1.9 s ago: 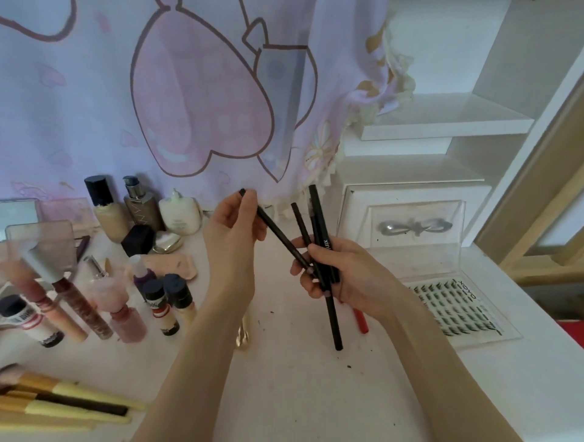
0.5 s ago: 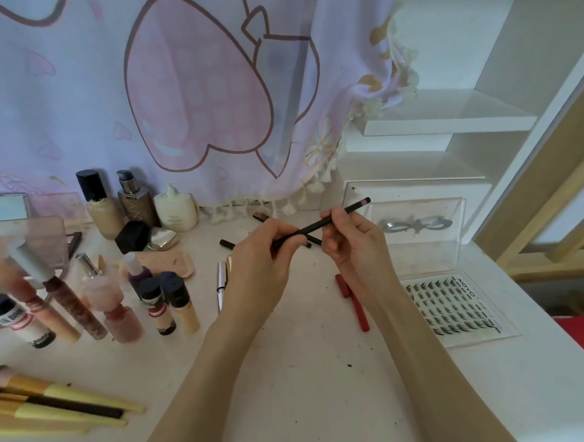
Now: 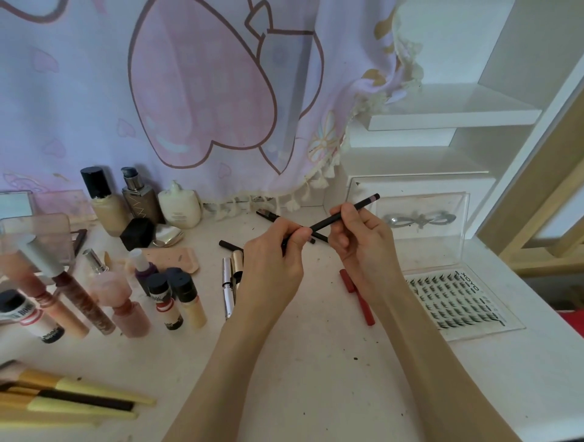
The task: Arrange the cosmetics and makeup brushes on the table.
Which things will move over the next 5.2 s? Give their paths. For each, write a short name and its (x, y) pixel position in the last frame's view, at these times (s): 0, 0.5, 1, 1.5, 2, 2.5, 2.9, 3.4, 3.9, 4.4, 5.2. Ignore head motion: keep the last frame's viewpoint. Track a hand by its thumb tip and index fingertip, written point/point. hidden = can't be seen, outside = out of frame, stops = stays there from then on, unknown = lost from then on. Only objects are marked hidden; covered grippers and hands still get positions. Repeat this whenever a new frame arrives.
black eyeliner pen with pink end band: (333, 219) (367, 205) (358, 304) (359, 305) (348, 313) stops
thick all-black makeup pen: (232, 247) (232, 247) (232, 247) (232, 247) (282, 271) (289, 229) (334, 234) (330, 238) (344, 289) (321, 297) (332, 299)
black eyeliner cap: hidden (279, 222) (312, 280) (340, 305) stops
short black pen cap: hidden hidden hidden hidden hidden hidden hidden hidden (290, 257) (298, 275) (320, 289)
left hand: (304, 227)/(307, 240) (276, 222)/(278, 218) (316, 265)/(310, 268) (333, 285)/(335, 266) (267, 225)/(279, 211) (264, 232)/(266, 203) (318, 244)/(323, 236) (313, 255)/(309, 231) (290, 250)/(281, 255) (297, 262)/(284, 272) (316, 277)/(316, 275)
right hand: (340, 205)/(326, 214) (357, 203)/(348, 200) (326, 312)/(325, 279) (344, 303)/(337, 287) (286, 263)/(288, 244) (315, 228)/(314, 229) (347, 216)/(332, 225) (345, 220)/(332, 226) (332, 285)/(328, 269) (324, 328)/(319, 303) (339, 321)/(331, 308)

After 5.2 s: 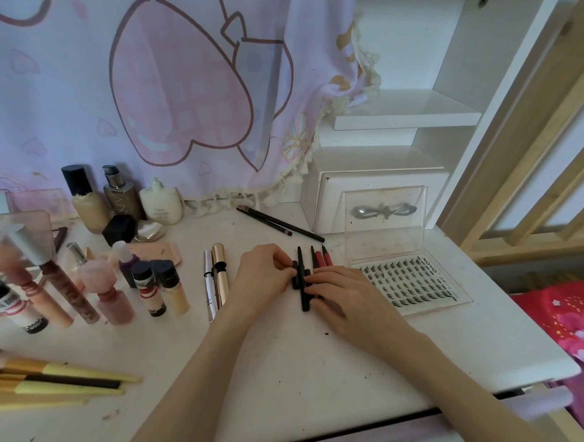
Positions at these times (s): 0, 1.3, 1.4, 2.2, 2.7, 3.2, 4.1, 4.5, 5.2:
long black eyebrow pencil: (285, 224) (277, 210) (278, 212) (304, 252) (298, 278) (297, 295) stops
small clear pencil cap: hidden (233, 195) (229, 194) (240, 209) (270, 267) (277, 271) (288, 277) stops
left hand: (292, 265)/(292, 263) (248, 213)/(226, 199) (234, 209)/(216, 202) (226, 197)/(236, 194) (274, 248)/(264, 245) (278, 260)/(270, 254) (274, 237)/(273, 232) (249, 226)/(250, 205) (256, 209)/(269, 208)
right hand: (313, 302)/(306, 291) (285, 208)/(285, 214) (285, 209)/(285, 214) (306, 256)/(303, 275) (287, 260)/(287, 263) (299, 256)/(294, 250) (288, 225)/(286, 227) (280, 221)/(279, 230) (293, 231)/(287, 239)

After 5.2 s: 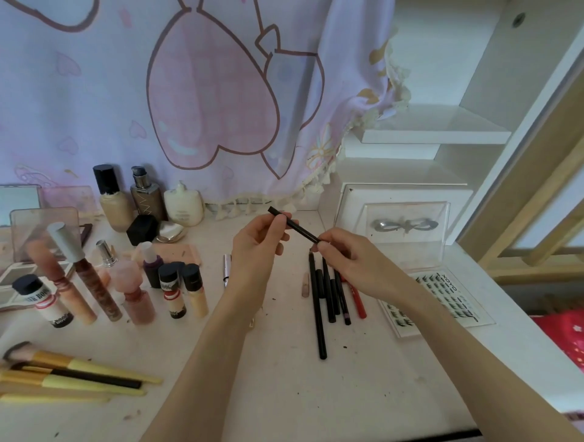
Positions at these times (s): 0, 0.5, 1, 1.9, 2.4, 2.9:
slim black eyeliner with pink end band: (295, 226) (303, 228) (306, 235) (296, 277) (298, 282) (298, 282)
left hand: (280, 217)/(293, 216) (290, 217)/(302, 214) (285, 214)/(299, 214) (280, 250)/(276, 254) (283, 254)/(284, 255) (289, 291)/(299, 278)
right hand: (316, 241)/(308, 249) (305, 236)/(300, 247) (298, 239)/(299, 255) (288, 265)/(296, 263) (319, 245)/(312, 245) (321, 311)/(328, 274)

